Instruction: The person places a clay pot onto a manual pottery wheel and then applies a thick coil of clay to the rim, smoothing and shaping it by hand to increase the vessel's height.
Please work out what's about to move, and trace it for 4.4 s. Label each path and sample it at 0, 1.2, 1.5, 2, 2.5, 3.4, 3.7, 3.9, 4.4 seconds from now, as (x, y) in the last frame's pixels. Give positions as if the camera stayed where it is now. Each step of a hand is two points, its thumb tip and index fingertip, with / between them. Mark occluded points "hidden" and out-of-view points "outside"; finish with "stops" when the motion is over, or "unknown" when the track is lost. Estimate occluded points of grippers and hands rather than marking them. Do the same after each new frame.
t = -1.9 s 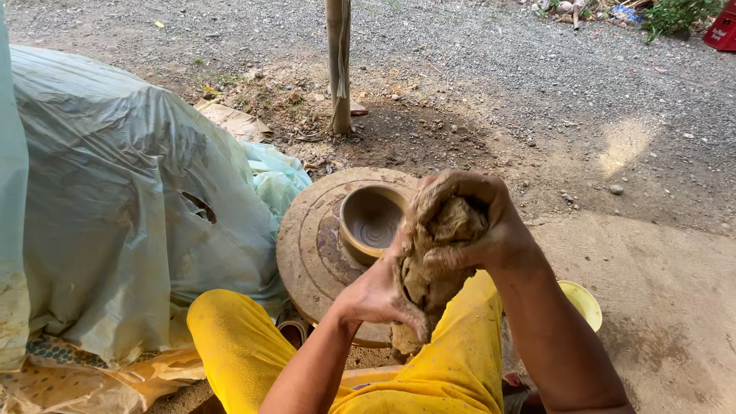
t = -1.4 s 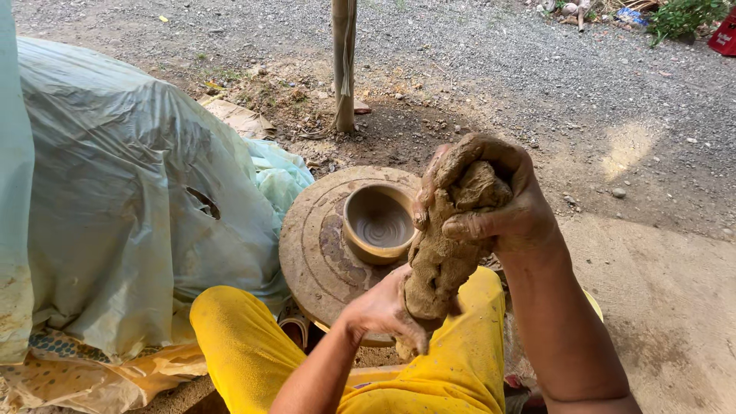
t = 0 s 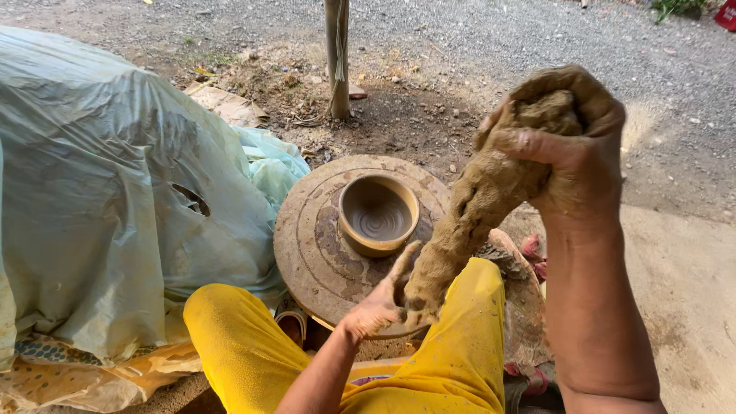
thick clay coil: (483, 201) (467, 215) (460, 208) (461, 205) (459, 204) (461, 204) (463, 204) (463, 201) (458, 200)
left hand: (408, 320)/(417, 247) (374, 255)/(388, 224) (373, 258)/(383, 228) (378, 229)/(354, 203) (357, 223)/(333, 196) (392, 258)/(403, 203) (389, 255)/(404, 203) (402, 252)/(403, 205) (397, 249)/(408, 200)
right hand: (505, 136)/(526, 111) (518, 184)/(534, 173) (507, 169)/(518, 160) (509, 171)/(522, 162) (509, 171)/(523, 161) (507, 168)/(519, 156) (504, 166)/(514, 154) (506, 161)/(515, 149) (501, 154)/(512, 144)

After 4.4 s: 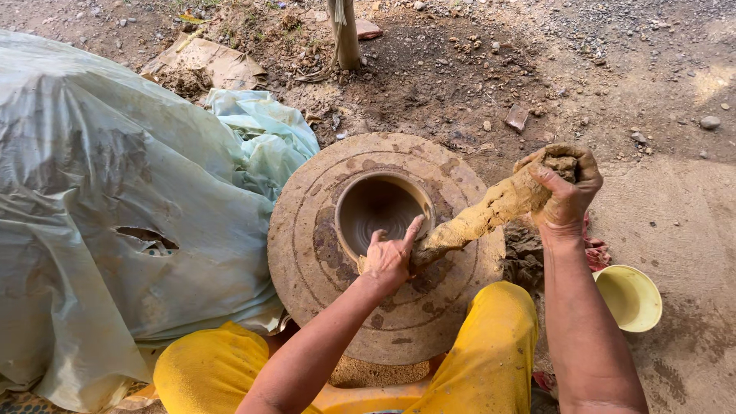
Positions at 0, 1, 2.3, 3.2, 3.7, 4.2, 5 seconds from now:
thick clay coil: (477, 221) (466, 216) (451, 253) (432, 256) (425, 259) (424, 251) (405, 266)
left hand: (404, 268)/(415, 212) (421, 252)/(420, 195) (405, 292)/(430, 218) (406, 293)/(433, 219) (409, 299)/(426, 225) (422, 280)/(429, 209) (335, 299)/(306, 288)
right hand: (538, 168)/(556, 155) (528, 151)/(543, 141) (527, 204)/(542, 191) (510, 207)/(516, 195) (493, 202)/(497, 203) (498, 186)/(509, 180) (509, 195)/(515, 192)

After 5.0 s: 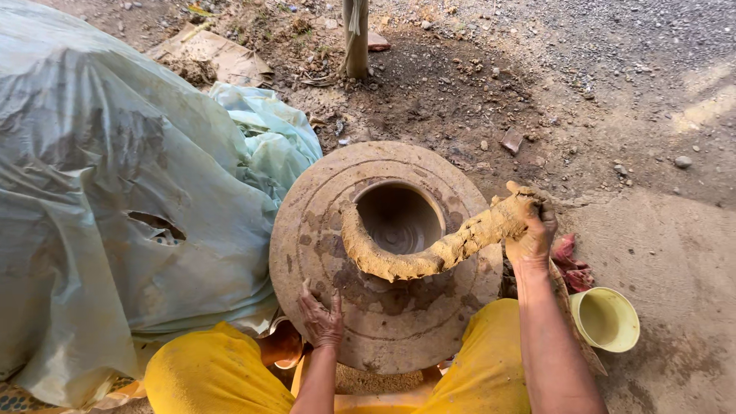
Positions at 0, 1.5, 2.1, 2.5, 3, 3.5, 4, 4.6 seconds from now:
thick clay coil: (414, 265) (408, 258) (397, 257) (385, 255) (378, 258) (385, 254) (387, 255) (367, 242)
left hand: (336, 293)/(308, 279) (399, 261)/(430, 223) (414, 278)/(437, 214) (415, 263)/(433, 208) (427, 263)/(436, 208) (345, 266)/(315, 255) (312, 262)/(294, 254) (406, 281)/(431, 221)
right hand: (524, 202)/(529, 200) (485, 222)/(492, 222) (480, 219)/(486, 219) (481, 211)/(489, 204) (470, 196)/(490, 184) (475, 191)/(496, 179) (479, 218)/(485, 205) (460, 251)/(460, 232)

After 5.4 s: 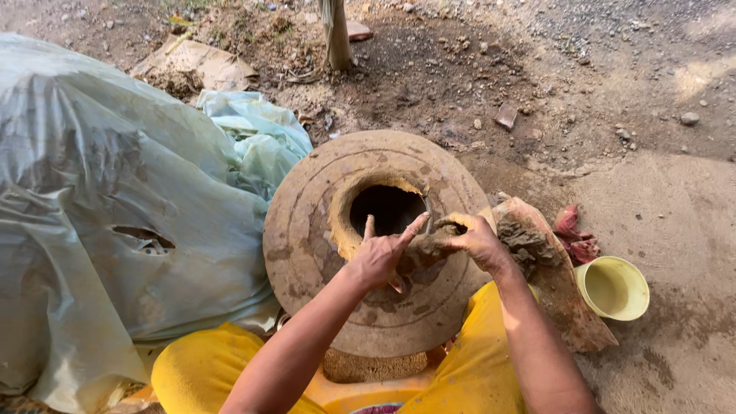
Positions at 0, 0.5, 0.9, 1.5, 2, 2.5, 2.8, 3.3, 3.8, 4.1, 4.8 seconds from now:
left hand: (405, 289)/(424, 211) (402, 269)/(418, 208) (408, 263)/(419, 205) (412, 250)/(421, 199) (410, 258)/(414, 202) (405, 253)/(417, 202) (426, 283)/(422, 203) (412, 278)/(411, 205) (410, 253)/(424, 206) (416, 287)/(420, 210) (406, 253)/(419, 207)
right hand: (441, 242)/(435, 226) (434, 237)/(433, 223) (449, 240)/(476, 224) (440, 259)/(471, 240) (439, 271)/(468, 261) (438, 266)/(473, 249) (432, 273)/(469, 259) (434, 274)/(470, 273) (441, 259)/(473, 239) (436, 273)/(470, 250) (439, 261)/(472, 255)

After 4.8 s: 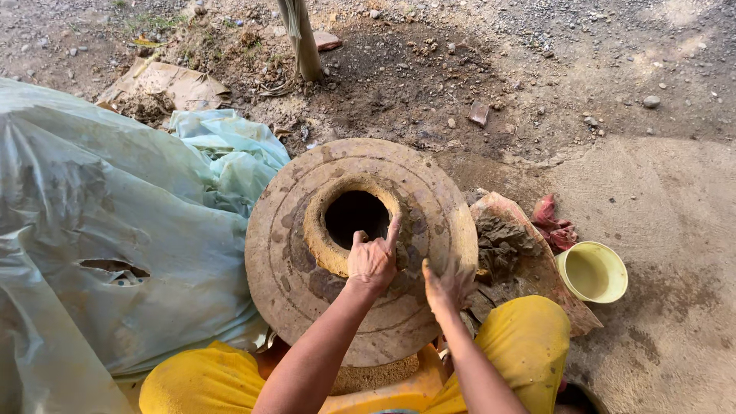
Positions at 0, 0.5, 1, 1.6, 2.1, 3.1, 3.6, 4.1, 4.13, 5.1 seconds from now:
thick clay coil: (328, 246) (328, 246) (327, 245) (327, 239) (328, 234) (324, 227) (319, 239) (319, 236) (317, 238) (319, 246)
left hand: (387, 256)/(394, 210) (404, 272)/(404, 204) (411, 273)/(403, 200) (408, 233)/(385, 190) (377, 248)/(378, 245) (379, 265)/(370, 229) (392, 256)/(374, 245) (392, 249)/(373, 226) (386, 252)/(369, 223) (379, 260)/(371, 254)
right hand: (422, 261)/(455, 252) (424, 259)/(459, 244) (420, 266)/(457, 252) (420, 263)/(460, 245) (432, 241)/(423, 218) (415, 266)/(417, 262) (419, 251)/(419, 227) (340, 335)/(335, 330) (349, 322)/(344, 322) (359, 291)/(378, 276)

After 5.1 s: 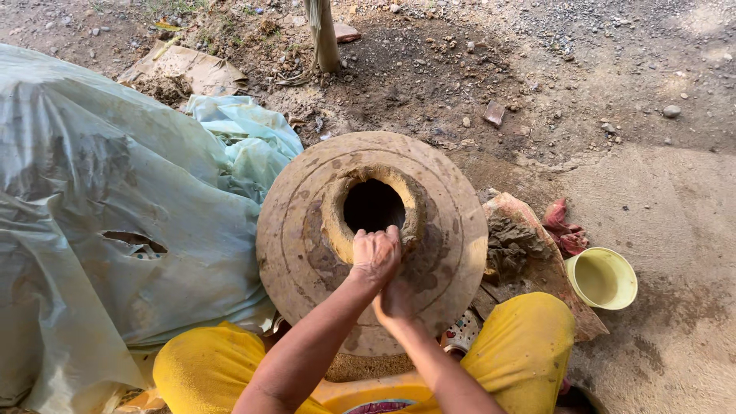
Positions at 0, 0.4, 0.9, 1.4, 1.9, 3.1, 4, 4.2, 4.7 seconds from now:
thick clay coil: (338, 231) (336, 216) (337, 225) (335, 222) (337, 226) (341, 225) stops
left hand: (396, 247)/(389, 242) (387, 231)/(379, 200) (388, 236)/(385, 240) (406, 238)/(397, 198) (392, 238)/(391, 232) (393, 237)/(388, 242) (331, 210)/(317, 178) (290, 254)/(286, 236) (343, 282)/(323, 254)
right hand: (374, 277)/(393, 265) (381, 298)/(398, 318) (447, 236)/(433, 204) (435, 251)/(437, 224) (431, 258)/(431, 237) (420, 268)/(427, 254) (348, 298)/(355, 299) (458, 252)/(456, 232) (590, 218)/(613, 205)

